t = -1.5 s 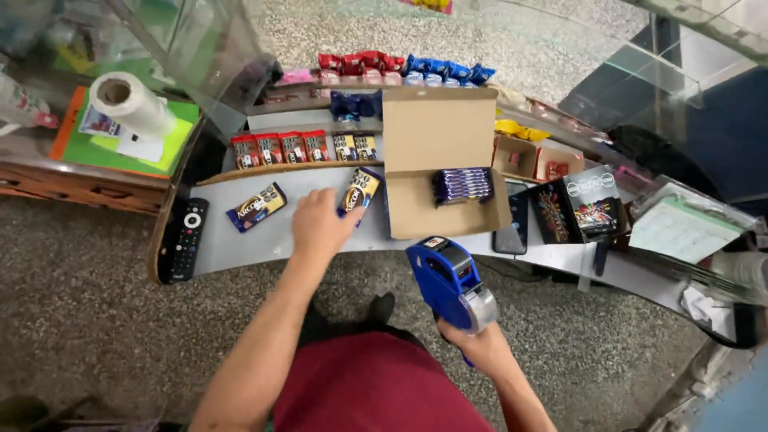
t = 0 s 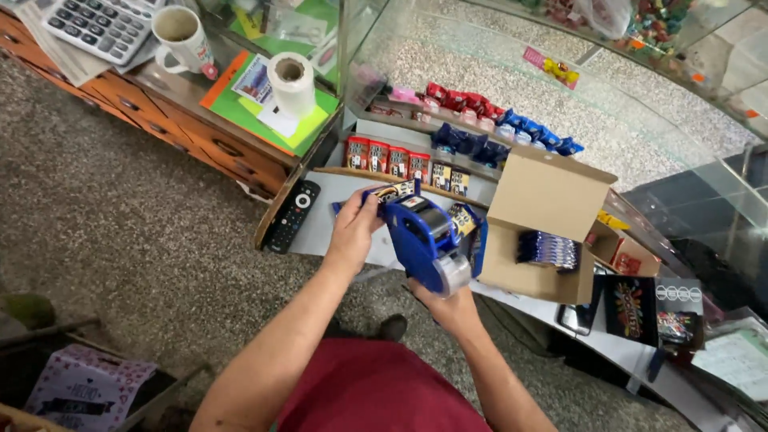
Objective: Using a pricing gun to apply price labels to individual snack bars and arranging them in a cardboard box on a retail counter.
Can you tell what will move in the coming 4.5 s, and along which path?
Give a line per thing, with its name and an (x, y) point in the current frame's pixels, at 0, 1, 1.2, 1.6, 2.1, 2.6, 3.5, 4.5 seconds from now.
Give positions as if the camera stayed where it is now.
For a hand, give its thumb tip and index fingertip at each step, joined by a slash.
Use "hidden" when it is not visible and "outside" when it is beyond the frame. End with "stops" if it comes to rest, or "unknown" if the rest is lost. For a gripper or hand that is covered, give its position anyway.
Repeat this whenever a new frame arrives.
blue pricing gun: (426, 244) (519, 341) (526, 345) (530, 346) (448, 256) (443, 272) (515, 335) (446, 244)
blue and cream Arcor bar: (389, 193) (375, 203) (360, 205) (360, 205) (360, 205) (360, 205) hidden hidden
blue and cream Arcor bar: (462, 220) (462, 220) (462, 220) (459, 221) (397, 199) (364, 186) (351, 206) (351, 206)
blue and cream Arcor bar: hidden hidden hidden (459, 224) (459, 224) (459, 224) (463, 227) (414, 199)
left hand: (373, 196)/(383, 188) (377, 203)/(372, 193) (464, 247)/(434, 230) (452, 227)/(448, 223) (378, 203)/(381, 190) (344, 191)/(353, 181) (457, 244)/(428, 224) (394, 201)/(404, 193)
right hand: (411, 285)/(421, 264) (503, 371)/(503, 360) (510, 377)/(510, 368) (511, 376)/(513, 368) (428, 297)/(443, 282) (428, 313)/(437, 297) (501, 368)/(504, 363) (430, 285)/(439, 265)

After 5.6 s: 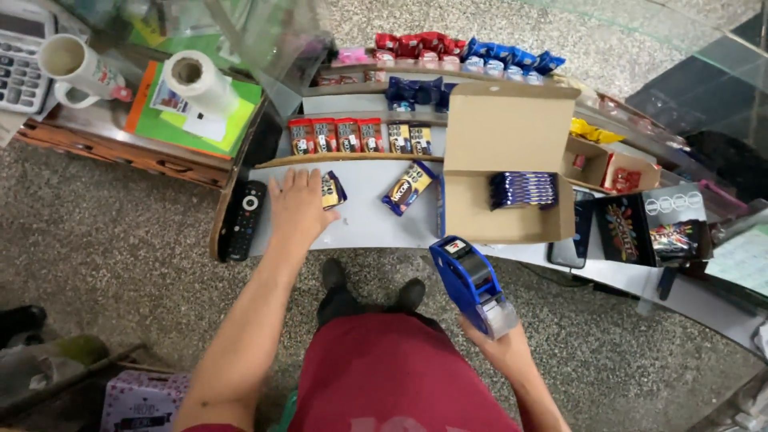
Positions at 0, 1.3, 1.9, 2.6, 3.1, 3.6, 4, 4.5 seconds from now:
blue pricing gun: (472, 284) (443, 260) (380, 242) (393, 234) (456, 269) (480, 285) (498, 300) (481, 287)
blue and cream Arcor bar: (408, 187) (348, 182) (303, 186) (333, 185) (295, 189) (308, 194) stops
left hand: (338, 213)/(315, 170) (332, 182)/(331, 177) (286, 184)/(286, 175) (310, 181)/(309, 175) (277, 181)/(278, 182) (358, 199)/(334, 193) (407, 202)/(395, 184) (400, 189)/(394, 188)
right hand: (461, 322)/(467, 319) (425, 295)/(432, 282) (370, 283)/(380, 257) (388, 279)/(397, 258) (441, 310)/(442, 306) (462, 325)/(465, 313) (478, 336)/(478, 324) (464, 324)/(467, 308)

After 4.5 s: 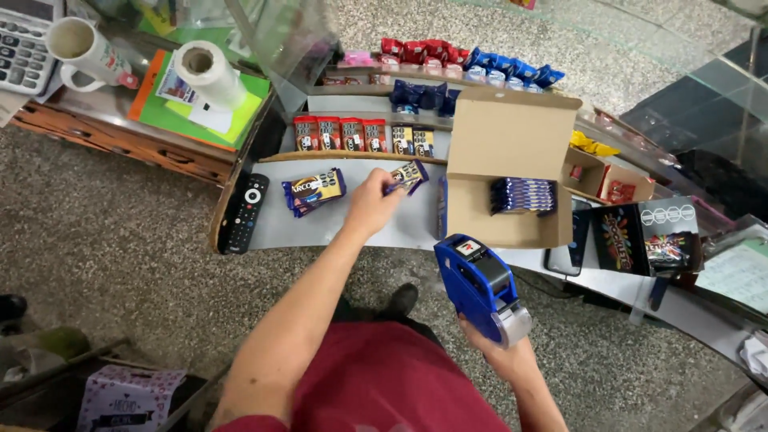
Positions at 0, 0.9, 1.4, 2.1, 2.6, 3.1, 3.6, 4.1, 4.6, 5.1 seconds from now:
blue pricing gun: (480, 288) (396, 239) (444, 270) (482, 298) (435, 256) (395, 245) (457, 287) (501, 310) (523, 318) (555, 349)
blue and cream Arcor bar: (406, 179) (319, 170) (318, 189) (309, 188) (309, 188) hidden hidden hidden hidden hidden
blue and cream Arcor bar: hidden (396, 178) (396, 178) (407, 179) (374, 184) (331, 181) (317, 189) (330, 180) (323, 184) (316, 189)
left hand: (403, 188)/(397, 187) (294, 173)/(306, 162) (307, 183)/(283, 174) (400, 197)/(390, 173) (357, 189)/(363, 179) (306, 177)/(319, 173) (301, 182)/(288, 180) (334, 201)/(326, 171) (388, 179)/(364, 146) (519, 203)/(529, 181)
right hand: (462, 324)/(465, 308) (387, 282)/(396, 259) (432, 306)/(435, 294) (466, 331)/(470, 324) (419, 298)/(432, 280) (392, 287)/(404, 267) (449, 322)/(454, 313) (496, 348)/(505, 347) (514, 350)/(523, 357) (540, 379)/(546, 389)

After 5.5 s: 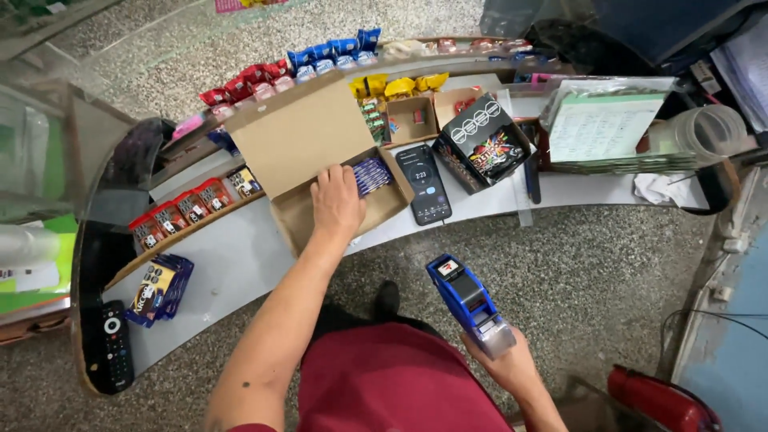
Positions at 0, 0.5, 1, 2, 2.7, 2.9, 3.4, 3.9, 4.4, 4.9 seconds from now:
blue pricing gun: (468, 305) (469, 299) (435, 296) (412, 305) (250, 272) (265, 287) (332, 267) (364, 280) (349, 276) (278, 280)
stack of blue chocolate bars: (367, 176) (358, 171) (244, 254) (244, 244) stops
blue and cream Arcor bar: hidden hidden hidden (213, 247) (149, 307) (147, 303) (202, 268) (189, 272) stops
blue and cream Arcor bar: hidden hidden hidden (257, 231) (257, 231) (257, 231) (257, 231) (256, 229) (207, 263) (191, 281)
left hand: (363, 199)/(347, 172) (358, 195)/(339, 174) (247, 261)/(239, 256) (218, 248)/(219, 247) (146, 308)/(149, 288) (141, 310)/(143, 289) (194, 271)/(198, 263) (274, 239)/(248, 248) (194, 268)/(200, 254) (172, 294)/(181, 276)
right hand: (465, 340)/(480, 346) (465, 337)/(474, 337) (441, 334)/(454, 335) (415, 341)/(425, 338) (259, 319)/(259, 291) (284, 329)/(284, 297) (335, 319)/(337, 292) (367, 323)/(367, 305) (346, 319)/(354, 292) (299, 326)/(300, 295)

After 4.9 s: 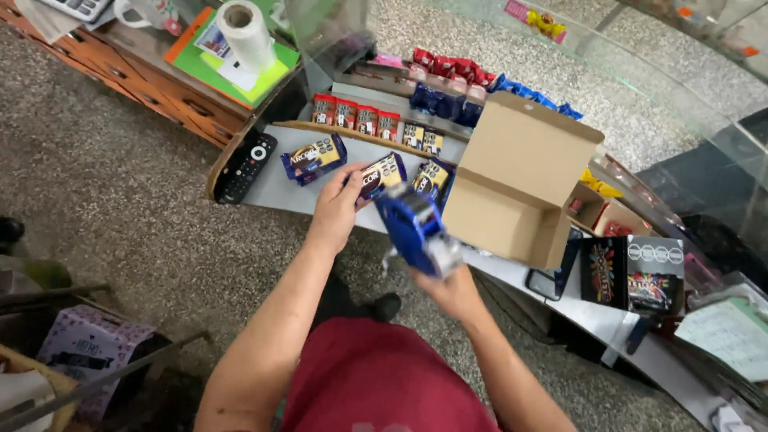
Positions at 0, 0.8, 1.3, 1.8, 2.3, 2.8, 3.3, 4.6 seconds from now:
blue pricing gun: (416, 230) (468, 233) (453, 270) (474, 304) (482, 310) (473, 275) (423, 215) (469, 268)
blue and cream Arcor bar: (379, 178) (410, 184) (391, 184) (381, 168) (379, 175) hidden hidden hidden
blue and cream Arcor bar: (430, 180) (430, 180) (430, 180) (430, 180) (433, 183) (405, 172) (388, 167) (378, 171)
left hand: (360, 175)/(371, 167) (392, 178)/(402, 170) (372, 177)/(386, 171) (373, 167)/(361, 154) (438, 202)/(410, 186) (394, 170)/(395, 164) (369, 169)/(378, 160) (361, 164)/(369, 166)
right hand: (404, 277)/(419, 255) (435, 276)/(425, 272) (441, 310)/(449, 292) (459, 342)/(464, 333) (466, 347)/(470, 337) (451, 308)/(462, 294) (410, 257)/(426, 234) (450, 308)/(451, 308)

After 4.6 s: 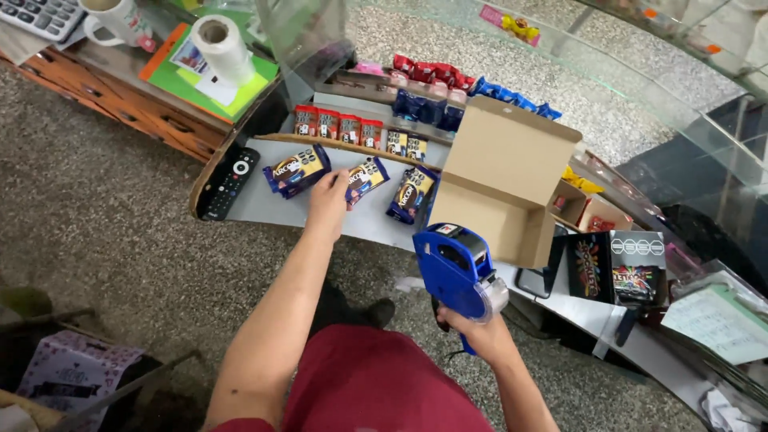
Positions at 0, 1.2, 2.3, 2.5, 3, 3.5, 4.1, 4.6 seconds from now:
blue pricing gun: (458, 271) (467, 261) (460, 250) (462, 268) (482, 301) (481, 303) (423, 232) (457, 274)
blue and cream Arcor bar: (410, 193) (397, 180) (376, 178) (363, 180) (360, 177) (360, 177) (360, 177) hidden
blue and cream Arcor bar: hidden (413, 193) (413, 193) (413, 193) (413, 193) (409, 190) (387, 185) (361, 180)
left hand: (346, 172)/(353, 174) (380, 180)/(384, 173) (357, 171)/(364, 172) (354, 181)/(348, 176) (419, 213)/(398, 193) (401, 195)/(391, 196) (366, 188)/(370, 176) (342, 173)/(343, 169)
right hand: (441, 312)/(443, 312) (436, 292)/(453, 279) (423, 289)/(426, 280) (440, 309)/(438, 304) (459, 338)/(459, 329) (459, 337)/(459, 328) (398, 274)/(415, 256) (437, 312)/(443, 298)

